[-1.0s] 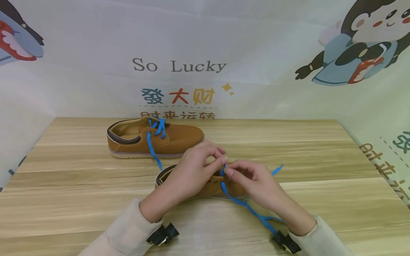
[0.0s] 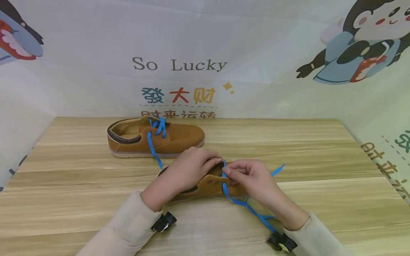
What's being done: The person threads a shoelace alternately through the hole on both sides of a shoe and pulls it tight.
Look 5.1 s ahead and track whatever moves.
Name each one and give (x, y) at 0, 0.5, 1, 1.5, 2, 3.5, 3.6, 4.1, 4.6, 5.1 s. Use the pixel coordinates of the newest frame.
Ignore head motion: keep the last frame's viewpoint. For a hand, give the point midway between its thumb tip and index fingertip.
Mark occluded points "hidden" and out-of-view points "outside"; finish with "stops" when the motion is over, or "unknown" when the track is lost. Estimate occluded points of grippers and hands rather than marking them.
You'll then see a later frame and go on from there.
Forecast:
blue shoelace: (227, 194) (227, 194) (228, 194) (227, 192) (226, 190) (228, 186) (227, 186) (223, 185) stops
left hand: (216, 160) (213, 157) (214, 157) (214, 160) (215, 157) (216, 152) (216, 151) (215, 133) (214, 116) (213, 97)
right hand: (218, 168) (216, 169) (216, 168) (216, 167) (219, 165) (224, 164) (226, 163) (236, 162) stops

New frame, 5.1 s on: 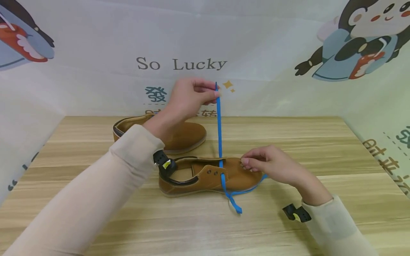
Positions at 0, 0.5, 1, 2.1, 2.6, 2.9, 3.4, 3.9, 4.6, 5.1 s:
left hand: (213, 95) (204, 74) (202, 80) (223, 151) (223, 159) (221, 162) (215, 158) (209, 162) (206, 166) (204, 171)
right hand: (235, 160) (235, 161) (235, 161) (225, 159) (219, 164) (219, 164) (218, 164) (219, 165) (216, 175) (214, 176)

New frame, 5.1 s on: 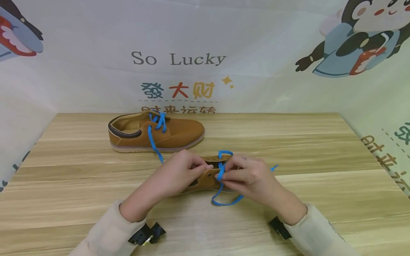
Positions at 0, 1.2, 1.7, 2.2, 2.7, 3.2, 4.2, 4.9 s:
left hand: (203, 170) (200, 156) (187, 144) (182, 143) (172, 144) (168, 144) (142, 136) (136, 132)
right hand: (213, 176) (230, 175) (234, 159) (226, 161) (223, 159) (224, 158) (222, 161) (220, 166)

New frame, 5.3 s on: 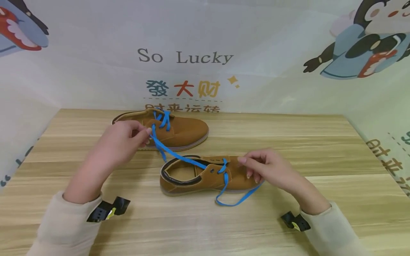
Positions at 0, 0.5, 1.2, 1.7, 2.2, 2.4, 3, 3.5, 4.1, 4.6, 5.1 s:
left hand: (150, 136) (173, 141) (180, 147) (194, 148) (210, 156) (214, 157) (212, 157) (210, 155) (208, 151) (209, 158) (212, 163)
right hand: (233, 163) (258, 157) (267, 169) (269, 166) (260, 156) (253, 153) (231, 147) (216, 143) (213, 147) (214, 151) (212, 152)

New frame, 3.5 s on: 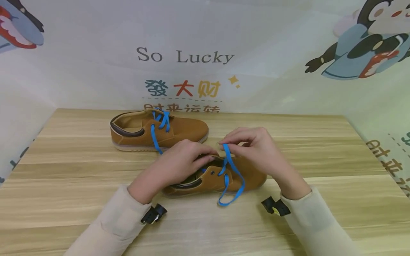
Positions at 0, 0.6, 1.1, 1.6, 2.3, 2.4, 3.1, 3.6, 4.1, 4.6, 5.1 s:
left hand: (210, 156) (208, 152) (209, 159) (212, 164) (200, 165) (198, 165) (178, 159) (156, 164) (137, 171) (124, 180) (106, 190)
right hand: (217, 145) (213, 148) (214, 152) (213, 153) (217, 154) (217, 154) (216, 155) (228, 163) (223, 161) (219, 157) (220, 156)

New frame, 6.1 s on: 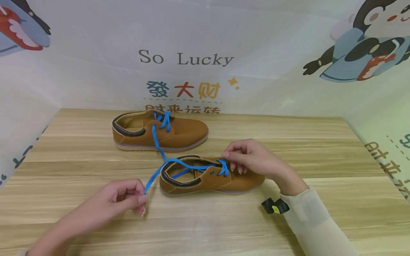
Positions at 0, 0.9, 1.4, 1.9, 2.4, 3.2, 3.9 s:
blue shoelace: (224, 168) (223, 168) (224, 168) (223, 171) (208, 153) (209, 156) (211, 161)
left hand: (143, 195) (155, 174) (174, 157) (193, 152) (203, 154) (204, 164) (202, 170)
right hand: (218, 156) (218, 156) (216, 157) (213, 161) (210, 171) (210, 171) (207, 183)

